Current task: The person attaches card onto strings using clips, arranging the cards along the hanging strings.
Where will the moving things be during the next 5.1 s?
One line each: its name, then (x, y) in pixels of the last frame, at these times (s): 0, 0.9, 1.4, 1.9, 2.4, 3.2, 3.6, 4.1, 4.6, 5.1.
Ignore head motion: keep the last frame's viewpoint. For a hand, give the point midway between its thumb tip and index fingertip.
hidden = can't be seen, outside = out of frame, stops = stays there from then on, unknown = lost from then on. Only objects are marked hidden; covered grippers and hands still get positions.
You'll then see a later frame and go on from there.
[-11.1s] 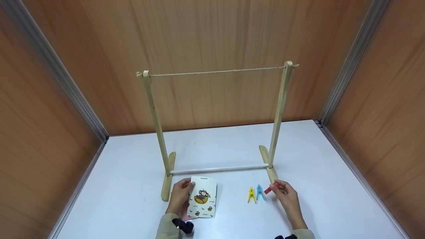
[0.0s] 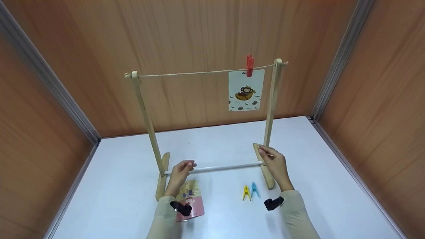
left hand: (190, 163) (182, 177) (182, 180) (182, 182) (182, 182) (183, 184) stops
right hand: (256, 148) (255, 177) (253, 184) (251, 187) (250, 190) stops

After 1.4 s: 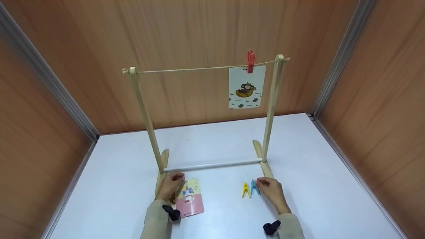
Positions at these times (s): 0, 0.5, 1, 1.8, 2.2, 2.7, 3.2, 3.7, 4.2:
right hand: (253, 181) (251, 184) stops

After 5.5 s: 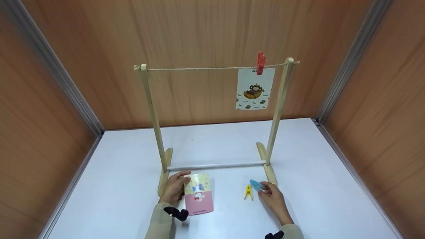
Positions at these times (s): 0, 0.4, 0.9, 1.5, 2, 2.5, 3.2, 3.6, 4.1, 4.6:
pink and yellow card: (199, 194) (200, 195) (202, 195) (205, 194) (206, 189) (209, 181) (213, 162) (213, 151) (216, 136) (219, 124)
blue clothespin: (256, 185) (257, 185) (257, 187) (257, 186) (257, 186) (256, 184) (254, 167) (249, 154) (245, 136) (243, 119)
left hand: (187, 176) (188, 178) (189, 178) (192, 177) (193, 174) (195, 167) (197, 150) (198, 137) (201, 122) (203, 110)
right hand: (257, 187) (258, 187) (258, 187) (259, 185) (259, 182) (256, 181) (255, 161) (249, 149) (245, 131) (244, 114)

